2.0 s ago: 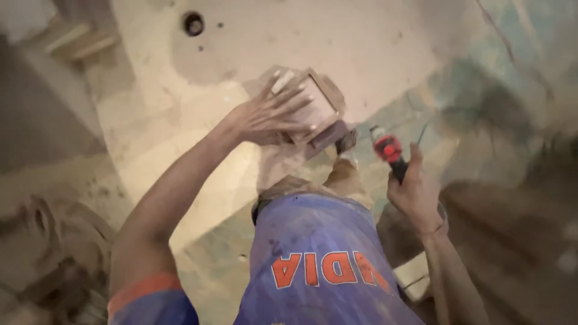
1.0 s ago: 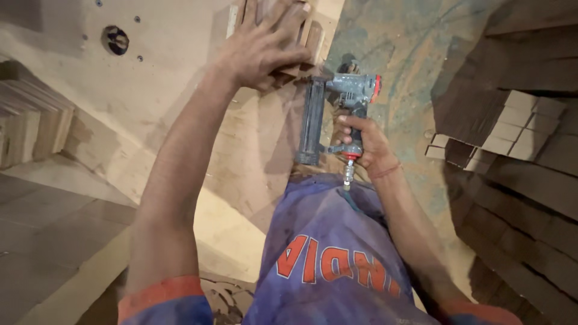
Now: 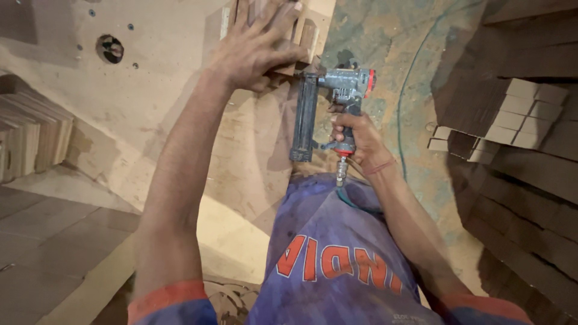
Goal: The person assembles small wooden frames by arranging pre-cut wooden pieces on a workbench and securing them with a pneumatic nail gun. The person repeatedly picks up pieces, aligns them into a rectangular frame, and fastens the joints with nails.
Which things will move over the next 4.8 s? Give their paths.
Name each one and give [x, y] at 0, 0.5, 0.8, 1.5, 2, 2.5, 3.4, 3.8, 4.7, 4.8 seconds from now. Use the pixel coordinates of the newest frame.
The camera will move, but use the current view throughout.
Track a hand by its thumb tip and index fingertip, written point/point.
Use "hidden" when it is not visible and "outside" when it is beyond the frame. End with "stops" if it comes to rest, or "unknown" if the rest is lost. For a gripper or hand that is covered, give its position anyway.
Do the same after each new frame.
pneumatic nail gun: [332, 107] [331, 105] [329, 103] [328, 92] [291, 112] [293, 113] [299, 119] [300, 122] outside outside
square wooden box frame: [269, 32] [269, 32] [269, 32] [269, 32] [269, 32] [269, 32] [269, 32] [269, 32] [258, 26] [259, 19]
left hand: [270, 86]/[305, 54] [271, 84]/[304, 50] [275, 79]/[302, 47] [259, 71]/[291, 39] [271, 107]/[253, 99] [272, 107]/[259, 104] [274, 113]/[260, 105] [274, 115]/[258, 106] [297, 56]/[240, 41] [298, 39]/[237, 11]
right hand: [334, 118]/[335, 112] [333, 119]/[331, 110] [332, 117]/[332, 111] [341, 108]/[337, 95] [280, 158]/[287, 105] [290, 153]/[287, 100] [291, 160]/[295, 115] [293, 163]/[294, 117] outside outside

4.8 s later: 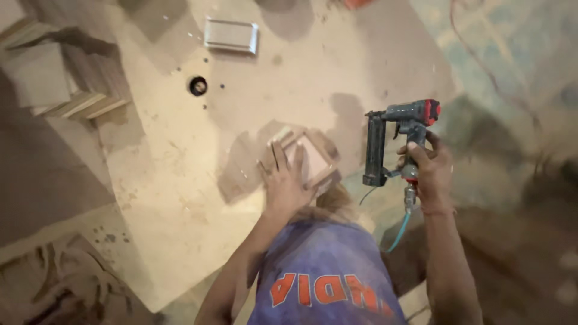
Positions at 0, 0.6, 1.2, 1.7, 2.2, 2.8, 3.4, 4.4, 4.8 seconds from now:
pneumatic nail gun: [402, 138] [394, 54] hidden hidden [374, 52] stops
square wooden box frame: [305, 161] [260, 177] outside outside outside outside stops
grooved wooden piece: hidden hidden hidden hidden hidden outside outside [191, 191] [199, 207]
left hand: [320, 184]/[297, 144] [229, 209]/[254, 175] [44, 280]/outside outside outside outside [193, 204]/[190, 199] [241, 226]/[208, 200] [239, 231]/[227, 212]
right hand: [411, 145]/[416, 130] [395, 65]/[421, 48] [3, 235]/outside outside outside outside outside [207, 174]/[200, 168] [218, 191]/[200, 187]

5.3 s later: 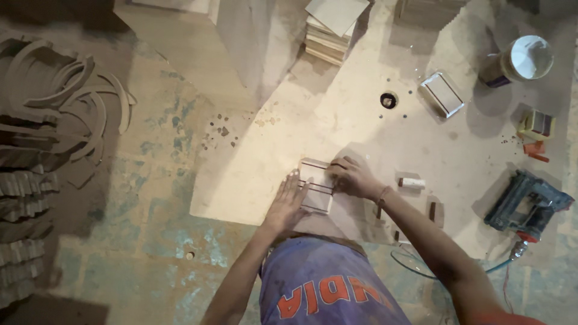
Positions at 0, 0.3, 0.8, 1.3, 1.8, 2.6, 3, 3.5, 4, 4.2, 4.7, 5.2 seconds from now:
thin square wooden panel: [337, 13] [337, 13] [337, 13] [327, 0] [329, 85] [296, 164] [320, 42] [335, 19] stops
thin square wooden panel: hidden hidden hidden hidden hidden [290, 169] [308, 157] [329, 143] [315, 166] [315, 168] [313, 170] [317, 172]
thin square wooden panel: hidden hidden hidden hidden hidden [277, 189] [275, 190] [280, 217] [292, 214] stops
left hand: [310, 214]/[308, 179] [312, 214]/[299, 181] [314, 208]/[302, 180] [307, 202]/[299, 182] [294, 150]/[286, 130] [262, 167]/[284, 159] [269, 166]/[280, 174] [287, 181]/[293, 175] [298, 184]/[299, 161] [302, 185]/[299, 163] [302, 186]/[300, 159] [289, 180]/[287, 170]
right hand: [333, 192]/[325, 172] [332, 192]/[324, 168] [326, 65]/[332, 22] [324, 31]/outside [315, 108]/[324, 75] [306, 165]/[308, 161] [338, 33]/[336, 33] [334, 142]/[337, 136] [325, 169]/[327, 160] [330, 173]/[327, 162] [324, 185]/[324, 171] [334, 194]/[334, 187]

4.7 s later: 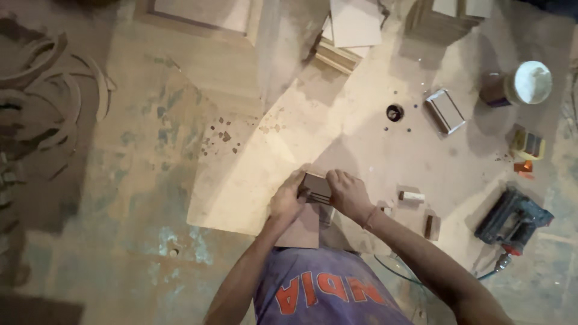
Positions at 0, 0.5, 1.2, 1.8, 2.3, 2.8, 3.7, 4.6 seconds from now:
thin square wooden panel: [300, 228] [296, 227] [328, 203] [314, 198] [315, 203] [325, 203] stops
grooved wooden piece with glued ends: [445, 110] [445, 110] [445, 110] [445, 110] [445, 110] [438, 100] [330, 219] [287, 176]
grooved wooden piece with glued ends: hidden hidden hidden hidden hidden [440, 107] [383, 211] [358, 196]
left hand: [306, 193]/[305, 166] [293, 187]/[290, 176] [300, 198]/[293, 181] [296, 207]/[297, 188] [300, 218]/[296, 189] [286, 195]/[279, 180] [333, 225]/[335, 206] [296, 194]/[297, 169]
right hand: [329, 194]/[331, 180] [340, 205]/[341, 197] [350, 215]/[349, 207] [335, 207]/[331, 194] [324, 216]/[323, 200] [426, 105]/[451, 87] [377, 222]/[375, 204] [343, 205]/[359, 182]

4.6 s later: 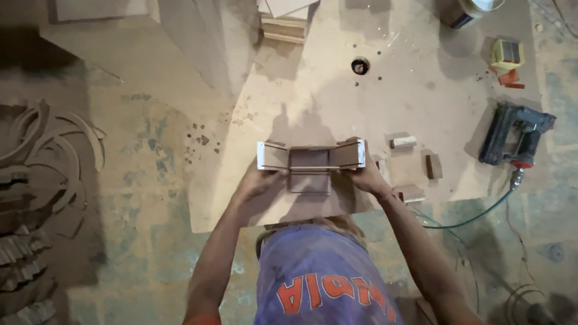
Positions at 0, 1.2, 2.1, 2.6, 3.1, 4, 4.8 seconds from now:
grooved wooden piece: [310, 160] [310, 160] hidden hidden hidden hidden [313, 176]
grooved wooden piece: [310, 183] [310, 183] [320, 208] [306, 156] [305, 157] [315, 166] [315, 222]
thin square wooden panel: [312, 150] [312, 150] [312, 150] hidden hidden [314, 148] [314, 198]
grooved wooden piece with glued ends: [274, 156] [290, 163] [291, 157] [291, 158] hidden hidden [290, 197]
grooved wooden piece with glued ends: [350, 154] [339, 165] [339, 156] hidden hidden hidden [338, 193]
left hand: [288, 171]/[282, 147] [288, 169]/[291, 151] [331, 224]/[327, 187] [305, 175]/[286, 136] [305, 174]/[292, 133] [302, 138]/[302, 142] [312, 216]/[288, 178]
right hand: [337, 167]/[345, 139] [334, 181]/[321, 161] [336, 230]/[338, 182] [321, 171]/[302, 156] [317, 172]/[298, 159] [333, 126]/[323, 138] [324, 212]/[342, 177]

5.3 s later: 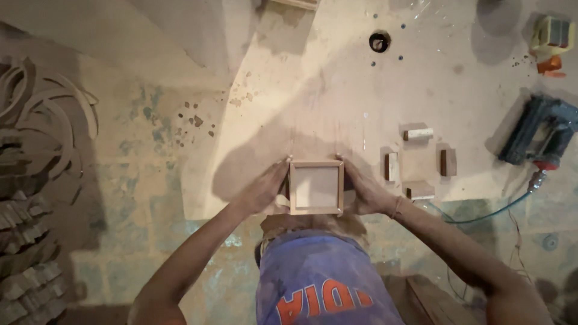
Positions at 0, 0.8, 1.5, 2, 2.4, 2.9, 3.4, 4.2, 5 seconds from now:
pneumatic nail gun: [538, 130] [538, 130] [538, 130] [538, 130] [528, 147] [482, 169] [465, 182] [474, 183] [481, 157]
grooved wooden piece: [316, 163] [393, 154] [412, 147] [428, 149] hidden hidden hidden hidden hidden
grooved wooden piece: [316, 211] [395, 206] [423, 195] [438, 188] hidden hidden hidden hidden hidden
thin square wooden panel: [316, 187] [396, 180] [422, 169] [437, 164] hidden hidden hidden hidden hidden
grooved wooden piece with glued ends: [292, 187] [367, 180] [394, 174] hidden hidden hidden hidden hidden hidden
grooved wooden piece with glued ends: [340, 187] [425, 179] [448, 165] [460, 162] hidden hidden hidden hidden hidden
left hand: [293, 203]/[291, 154] [359, 200]/[366, 150] [394, 195]/[398, 153] [440, 182]/[409, 136] [439, 158]/[423, 148] [434, 163]/[420, 152] [436, 172]/[418, 156] [435, 166]/[420, 154] [443, 172]/[416, 148]
right hand: [338, 214]/[340, 153] [422, 209]/[424, 145] [443, 191]/[441, 142] [493, 163]/[524, 122] [526, 149]/[540, 149] [485, 172]/[475, 173] [468, 188]/[460, 187] [477, 195]/[469, 189] [492, 164]/[479, 162]

